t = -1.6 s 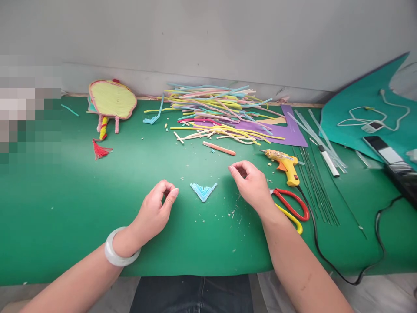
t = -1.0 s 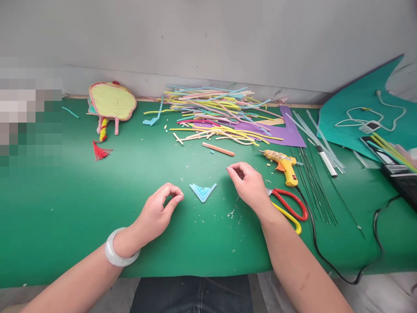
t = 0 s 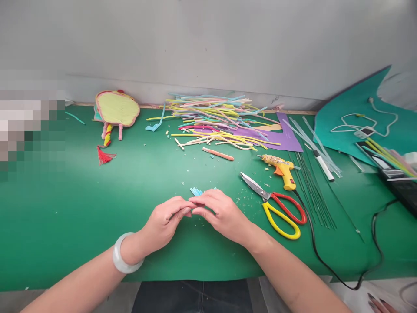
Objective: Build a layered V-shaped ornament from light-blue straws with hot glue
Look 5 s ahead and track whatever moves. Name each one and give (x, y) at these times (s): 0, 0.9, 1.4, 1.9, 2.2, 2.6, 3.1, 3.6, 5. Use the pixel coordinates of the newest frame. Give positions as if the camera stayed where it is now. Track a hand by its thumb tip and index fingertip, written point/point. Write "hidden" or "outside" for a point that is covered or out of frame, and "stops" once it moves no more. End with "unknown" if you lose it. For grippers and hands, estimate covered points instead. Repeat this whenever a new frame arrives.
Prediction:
long light-blue straw: hidden hidden hidden hidden (214, 140) (174, 236) (240, 265) (250, 263) (237, 256)
left hand: (188, 209)/(195, 213) (185, 206)/(186, 204) (178, 201)/(180, 183) (175, 198)/(181, 188) (173, 208)/(179, 211) (189, 243)/(202, 239) (179, 250)/(194, 243) (191, 264)/(202, 259) (200, 266)/(197, 268)
right hand: (193, 210)/(187, 205) (222, 171)/(220, 172) (229, 111)/(230, 104) (227, 117)/(228, 123) (245, 169)/(242, 176) (222, 270)/(218, 271) (260, 280)/(254, 268) (227, 269)/(221, 266) (207, 277)/(205, 283)

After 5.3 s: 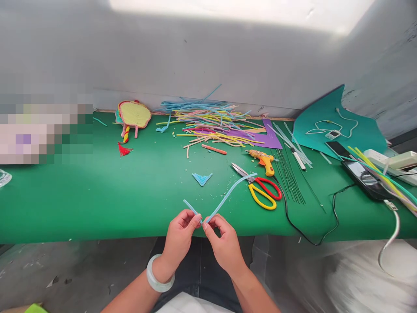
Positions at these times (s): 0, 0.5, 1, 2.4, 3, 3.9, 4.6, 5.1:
long light-blue straw: (220, 205) (219, 205) (213, 191) (214, 179) (214, 177) (212, 175) stops
left hand: (203, 215)/(199, 221) (203, 211)/(199, 219) (201, 192)/(196, 196) (209, 208)/(206, 188) stops
right hand: (204, 222)/(204, 231) (205, 218)/(204, 226) (213, 200)/(212, 195) (231, 170)/(230, 173) (231, 166)/(230, 167) (222, 167)/(220, 168) (211, 177)/(212, 177) (212, 177)/(212, 177)

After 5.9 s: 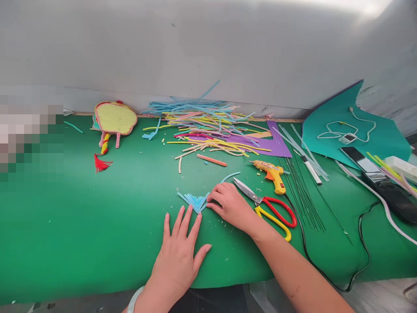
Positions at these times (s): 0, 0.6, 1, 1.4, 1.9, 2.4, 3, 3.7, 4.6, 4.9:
left hand: (206, 241)/(203, 215) (206, 241)/(202, 215) (206, 242)/(203, 215) (205, 242)/(203, 216) (197, 240)/(198, 224) (201, 239)/(200, 215) stops
right hand: (207, 204)/(209, 203) (206, 203)/(209, 204) (206, 203)/(209, 204) (203, 214)/(204, 209) (198, 220)/(201, 215) (201, 219)/(202, 214) (202, 210)/(205, 209) (201, 208)/(205, 208) (216, 197)/(215, 193) (215, 196)/(213, 194)

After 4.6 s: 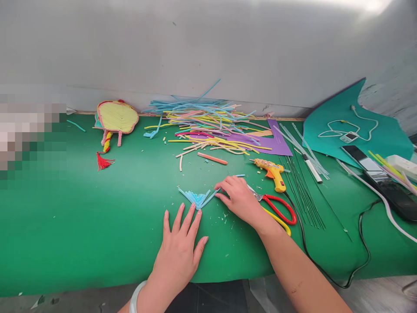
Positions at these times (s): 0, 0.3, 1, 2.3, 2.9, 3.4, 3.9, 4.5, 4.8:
left hand: (203, 236)/(203, 212) (204, 235)/(203, 212) (204, 236)/(203, 212) (204, 235)/(205, 211) (202, 234)/(195, 208) (182, 225)/(179, 211) (169, 188)/(170, 185) (177, 196)/(179, 194) (180, 192)/(181, 190)
right hand: (216, 194)/(215, 191) (215, 193)/(213, 192) (215, 193)/(211, 192) (212, 195)/(206, 195) (214, 194)/(210, 191) (220, 190)/(214, 192) (220, 192)/(216, 196) stops

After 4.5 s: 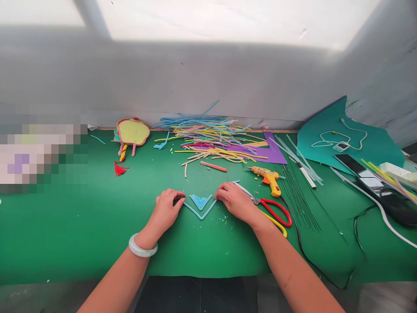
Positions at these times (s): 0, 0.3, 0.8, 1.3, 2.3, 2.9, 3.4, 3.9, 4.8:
long light-blue straw: (213, 203) (213, 204) (215, 203) (214, 203) (226, 189) (220, 185) (221, 185) (214, 176) (207, 214)
yellow hot glue gun: (268, 177) (268, 177) (268, 177) (268, 177) (268, 177) (268, 177) (268, 177) (270, 176) (315, 169)
left hand: (183, 199)/(185, 197) (185, 195)/(186, 193) (195, 197)/(196, 196) (189, 191)/(186, 192) (205, 194)/(206, 194) (207, 194)/(206, 199) (204, 190)/(202, 195) (193, 180)/(190, 185) (185, 225)/(185, 225)
right hand: (221, 196)/(216, 201) (220, 196)/(216, 201) (220, 197)/(217, 201) (220, 196)/(217, 200) (239, 181)/(235, 180) (235, 183)/(229, 180) (235, 183)/(229, 180) (274, 170)/(282, 169) (301, 173)/(302, 175)

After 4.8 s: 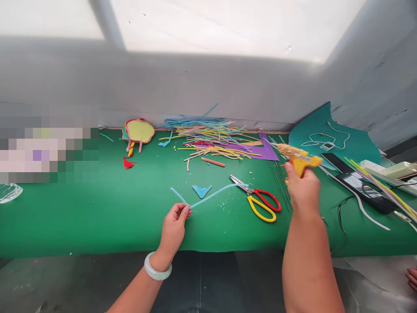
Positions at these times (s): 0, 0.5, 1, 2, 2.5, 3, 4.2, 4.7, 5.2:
long light-blue straw: (208, 197) (220, 209) (226, 212) (227, 217) (227, 217) (225, 216) (225, 215) stops
yellow hot glue gun: (300, 161) (261, 232) (228, 234) (214, 221) (215, 221) (216, 221) (215, 222) (216, 222) (219, 225)
left hand: (190, 205)/(189, 208) (195, 214)/(194, 216) (196, 216)/(195, 219) (196, 218)/(197, 221) (195, 218)/(196, 219) (194, 218)/(194, 220) stops
right hand: (287, 164)/(289, 166) (244, 244)/(236, 237) (222, 239)/(209, 240) (209, 221)/(201, 234) (210, 223)/(202, 235) (210, 223)/(203, 236) (211, 224)/(205, 239) (211, 225)/(206, 240) (214, 226)/(208, 242)

